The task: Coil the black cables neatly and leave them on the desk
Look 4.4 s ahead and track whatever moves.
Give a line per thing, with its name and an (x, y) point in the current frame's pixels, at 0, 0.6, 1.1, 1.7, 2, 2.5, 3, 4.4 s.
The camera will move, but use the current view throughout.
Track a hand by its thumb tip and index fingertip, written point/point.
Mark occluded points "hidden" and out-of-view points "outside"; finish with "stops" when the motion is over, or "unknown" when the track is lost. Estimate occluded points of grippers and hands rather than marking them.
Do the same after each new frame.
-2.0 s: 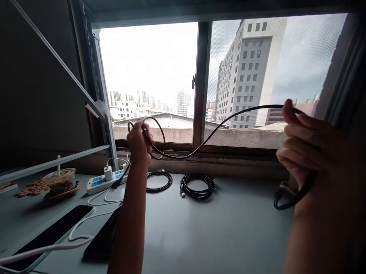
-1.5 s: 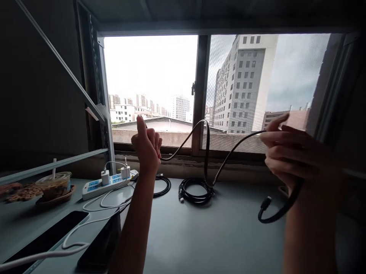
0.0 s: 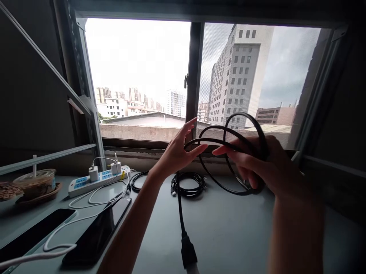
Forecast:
black HDMI cable: (230, 152) (218, 162) (217, 155) (220, 135) (210, 133) (201, 138) (207, 146) (190, 145)
left hand: (206, 148)/(199, 119) (204, 141)/(202, 146) (197, 139)/(192, 154) (210, 145)/(219, 159) (190, 132)/(195, 139) (186, 131)/(192, 129) (192, 134)/(195, 138) (185, 129)/(174, 143)
right hand: (226, 155)/(215, 155) (221, 164)/(213, 168) (218, 138)/(238, 153) (226, 130)/(247, 156) (220, 125)/(227, 134) (211, 131)/(217, 112) (211, 134)/(218, 119) (201, 136)/(203, 136)

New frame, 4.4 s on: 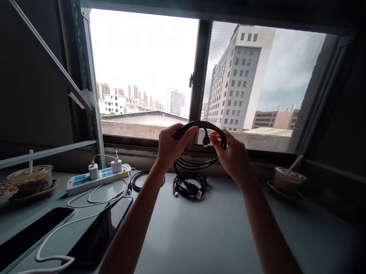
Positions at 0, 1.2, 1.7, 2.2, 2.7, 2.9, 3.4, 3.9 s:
black HDMI cable: (200, 145) (211, 150) (203, 152) (197, 145) (205, 146) (205, 147) (198, 147) (201, 156)
left hand: (197, 128)/(184, 142) (195, 125)/(196, 136) (188, 129)/(187, 143) (182, 128)/(188, 132) (181, 125)/(186, 136) (183, 126)/(183, 139) (187, 127)/(183, 136) (202, 154)/(198, 150)
right hand: (211, 136)/(212, 136) (220, 134)/(217, 145) (210, 140)/(204, 151) (205, 139)/(206, 146) (213, 132)/(208, 146) (215, 130)/(208, 143) (208, 136)/(210, 124) (204, 146)/(205, 143)

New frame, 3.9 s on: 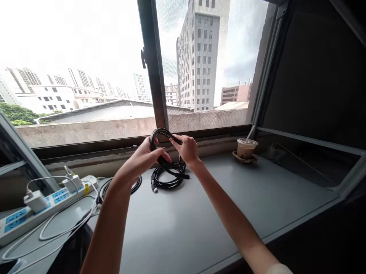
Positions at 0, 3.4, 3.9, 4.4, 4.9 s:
black HDMI cable: (168, 152) (168, 175) stops
black HDMI cable: (132, 186) (132, 186) (121, 181) (109, 175) (116, 153)
left hand: (166, 152)/(162, 148) (143, 150)/(141, 154) unknown

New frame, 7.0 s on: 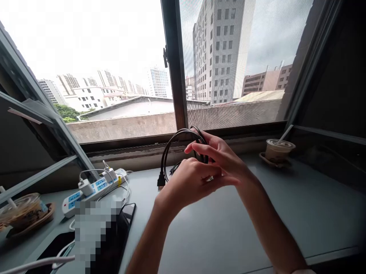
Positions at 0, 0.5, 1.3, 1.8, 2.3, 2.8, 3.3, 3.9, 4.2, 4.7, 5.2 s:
black HDMI cable: (186, 152) (202, 155) (191, 154) (214, 139) (222, 139) (211, 146) (198, 134) (202, 144) (202, 145) (202, 151) (181, 158)
left hand: (236, 183)/(212, 192) (194, 149)/(178, 122) (173, 137)/(171, 156) (186, 136)/(194, 152) (198, 148)/(199, 158) (210, 158)/(214, 168) (177, 135)/(181, 141) (181, 135)/(183, 141) (184, 135)/(183, 141) (180, 131)/(187, 142) (174, 136)/(160, 153)
right hand: (191, 143)/(190, 146) (200, 142)/(196, 122) (200, 137)/(217, 155) (216, 130)/(224, 150) (214, 129)/(227, 148) (212, 148)/(233, 165) (209, 126)/(216, 113) (205, 132)/(208, 113) (212, 127)/(210, 115) (206, 130)/(202, 124) (192, 140)/(195, 149)

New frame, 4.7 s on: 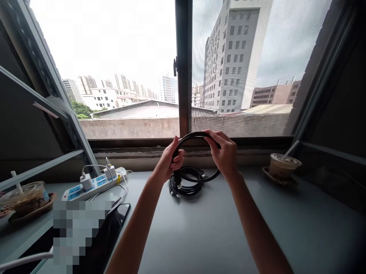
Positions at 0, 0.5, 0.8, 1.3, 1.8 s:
black HDMI cable: (196, 157) (182, 161) (181, 159) (187, 169) (188, 176)
left hand: (180, 136)/(186, 147) (174, 140)/(159, 155) (169, 138)/(157, 155) (180, 163)/(176, 162) (179, 171)/(177, 168)
right hand: (206, 138)/(203, 132) (191, 146)/(194, 155) (183, 150)/(188, 136) (194, 152)/(194, 150) (194, 166)/(194, 164)

